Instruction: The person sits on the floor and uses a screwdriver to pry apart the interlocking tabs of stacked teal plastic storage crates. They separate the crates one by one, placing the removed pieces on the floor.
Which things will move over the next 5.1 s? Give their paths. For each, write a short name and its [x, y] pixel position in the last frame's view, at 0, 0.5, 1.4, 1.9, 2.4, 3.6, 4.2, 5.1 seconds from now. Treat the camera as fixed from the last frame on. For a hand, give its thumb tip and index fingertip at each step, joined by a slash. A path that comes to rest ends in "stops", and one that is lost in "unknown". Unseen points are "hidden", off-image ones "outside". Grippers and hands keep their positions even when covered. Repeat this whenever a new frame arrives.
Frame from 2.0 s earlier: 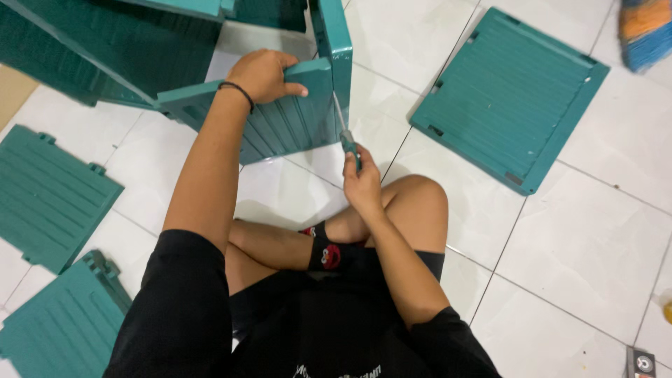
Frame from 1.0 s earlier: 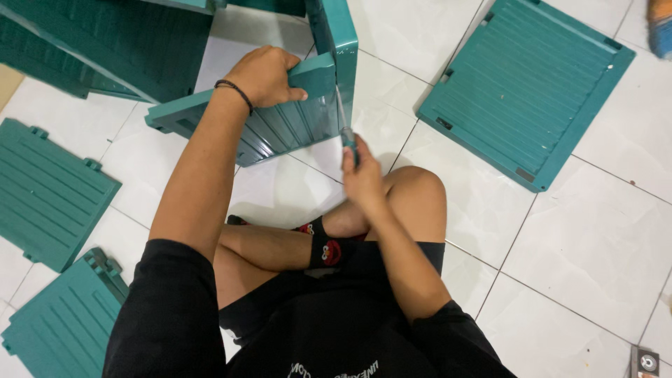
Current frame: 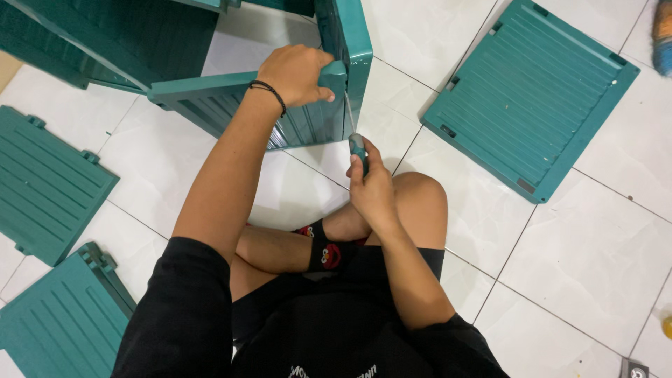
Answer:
screwdriver with teal handle: [355, 139] [375, 128] [351, 137] [359, 131] [361, 125] [353, 135] [340, 139] [361, 123]
teal ribbed side panel: [268, 113] [263, 114] [257, 116] [253, 109] [252, 109] [259, 111] [257, 113] [252, 109]
left hand: [330, 101]/[325, 71] [322, 106]/[314, 87] [316, 107]/[311, 83] [315, 100]/[309, 78] [307, 100]/[306, 83] [316, 96]/[307, 85] [316, 102]/[307, 91] [307, 93]/[310, 78]
right hand: [354, 157]/[362, 139] [380, 143]/[379, 128] [346, 149]/[347, 128] [355, 143]/[352, 120] [364, 140]/[355, 118] [353, 147]/[352, 121] [337, 144]/[346, 117] [359, 136]/[351, 111]

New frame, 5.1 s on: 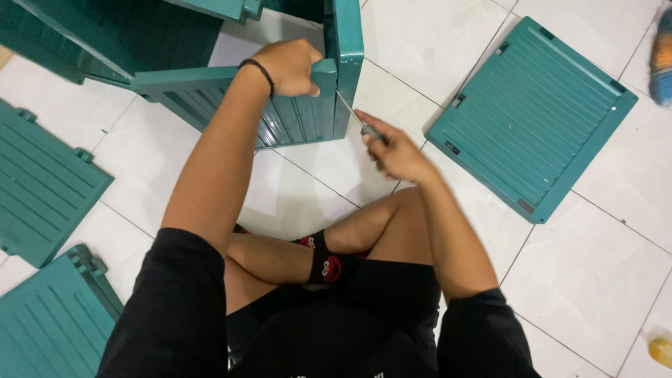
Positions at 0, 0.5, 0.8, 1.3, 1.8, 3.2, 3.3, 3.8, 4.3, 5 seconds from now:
screwdriver with teal handle: [365, 128] [344, 141] [343, 138] [343, 135] [344, 132] [343, 145] [343, 148] [365, 142] [338, 159] [351, 141]
right hand: [363, 141]/[356, 116] [341, 150]/[344, 127] [339, 144]/[344, 119] [338, 139]/[343, 112] [340, 134]/[341, 112] [337, 136]/[337, 124] [336, 137]/[341, 123] [356, 135]/[345, 111] [335, 152]/[342, 126] [342, 135]/[348, 107]

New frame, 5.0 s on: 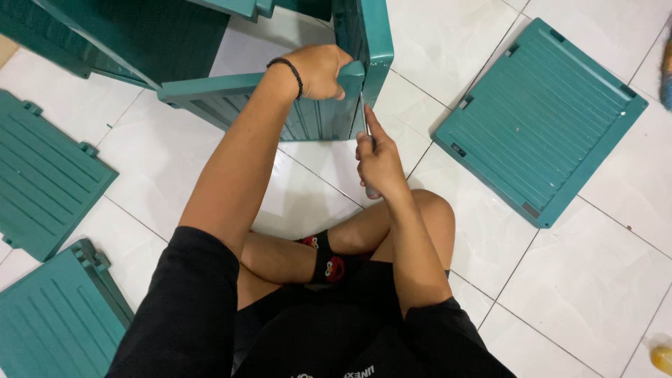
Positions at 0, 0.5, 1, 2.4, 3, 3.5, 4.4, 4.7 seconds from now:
screwdriver with teal handle: [369, 143] [382, 130] [378, 141] [344, 160] [361, 155] [375, 147] [357, 152] [353, 149]
teal ribbed side panel: [278, 107] [275, 108] [281, 110] [280, 121] [281, 117] [277, 118] [261, 108] [260, 104]
left hand: [338, 99]/[344, 83] [333, 99]/[343, 79] [342, 98]/[343, 77] [275, 128]/[251, 103] [273, 123]/[253, 94] [269, 120]/[249, 89] [392, 82]/[356, 39] [392, 79]/[348, 75]
right hand: [361, 137]/[366, 108] [373, 118]/[361, 97] [368, 136]/[364, 119] [340, 157]/[348, 147] [359, 151]/[358, 146] [366, 147]/[362, 145] [358, 149]/[349, 149] [353, 138]/[348, 140]

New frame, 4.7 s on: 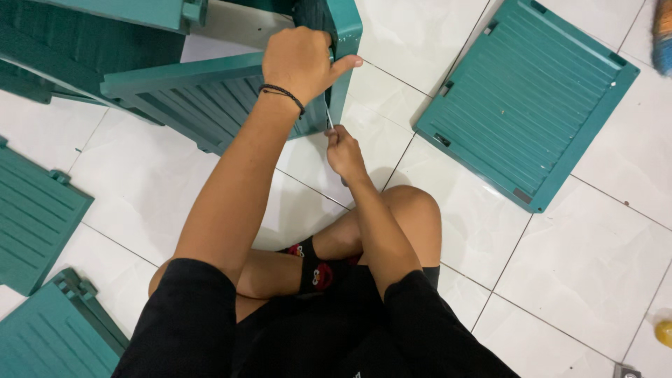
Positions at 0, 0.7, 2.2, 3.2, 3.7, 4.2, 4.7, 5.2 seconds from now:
screwdriver with teal handle: [335, 141] [345, 138] [357, 155] stops
teal ribbed side panel: [229, 103] [228, 102] [198, 104] [198, 104] [155, 125] outside outside outside
teal tray-shaped crate panel: [334, 29] [334, 29] [382, 10] [387, 43] [396, 60] [295, 135] stops
left hand: [363, 65]/[318, 65] [356, 84]/[321, 71] [323, 111]/[308, 87] [320, 120]/[305, 99] [290, 112]/[295, 97] outside outside/[18, 377] outside
right hand: [334, 130]/[329, 133] [336, 132]/[335, 136] [405, 77]/[425, 67] [417, 105]/[413, 113] [366, 145]/[380, 125] [255, 190]/[263, 161] [105, 247]/[112, 233] [129, 250]/[127, 240]

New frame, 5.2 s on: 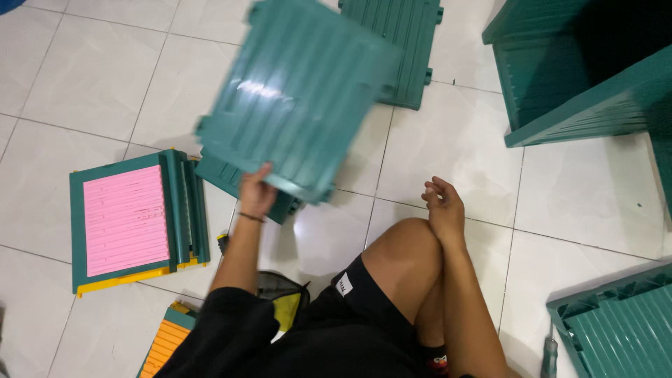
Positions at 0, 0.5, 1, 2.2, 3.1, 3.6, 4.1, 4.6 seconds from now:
teal ribbed side panel: [296, 97] [261, 130] [272, 134] [544, 324] stops
teal tray-shaped crate panel: [628, 336] [628, 336] [628, 336] outside outside outside outside outside
left hand: [268, 168]/[265, 157] [230, 181]/[228, 170] [249, 176]/[244, 178] [515, 211]/[523, 184] [608, 326]/[614, 307] outside outside outside
right hand: [430, 192]/[434, 180] [434, 191]/[435, 183] [438, 194]/[439, 185] outside outside outside outside outside

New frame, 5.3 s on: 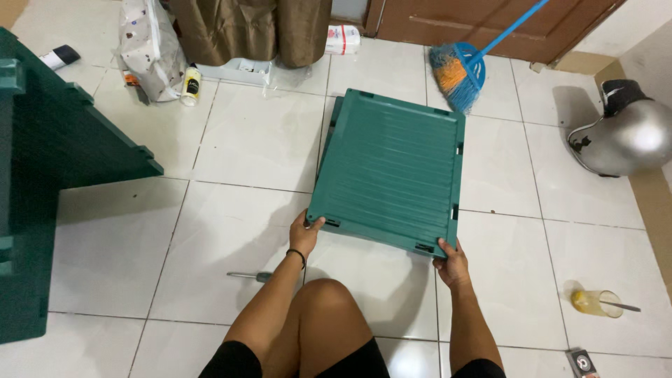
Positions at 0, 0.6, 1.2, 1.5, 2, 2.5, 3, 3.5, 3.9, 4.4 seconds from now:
screwdriver with teal handle: [260, 276] [260, 276] [260, 276] [260, 276] [264, 287] [263, 283] [265, 282] [267, 281] [265, 287] [266, 289]
teal tray-shaped crate panel: [391, 171] [384, 171] [376, 185] [350, 243] stops
teal stacked crate assembly: [37, 158] [37, 158] [37, 158] [37, 158] outside outside outside outside outside outside
left hand: [323, 219]/[315, 209] [323, 229]/[311, 219] [271, 266]/[242, 240] [95, 317]/[40, 313] outside outside outside outside outside outside
right hand: [441, 239]/[442, 232] [431, 233]/[439, 231] [419, 232]/[442, 231] [313, 252]/[315, 239] [282, 294]/[277, 273] [280, 284]/[277, 275] [277, 287]/[276, 275] [277, 290]/[282, 274] [273, 294]/[280, 279] [273, 295]/[277, 279]

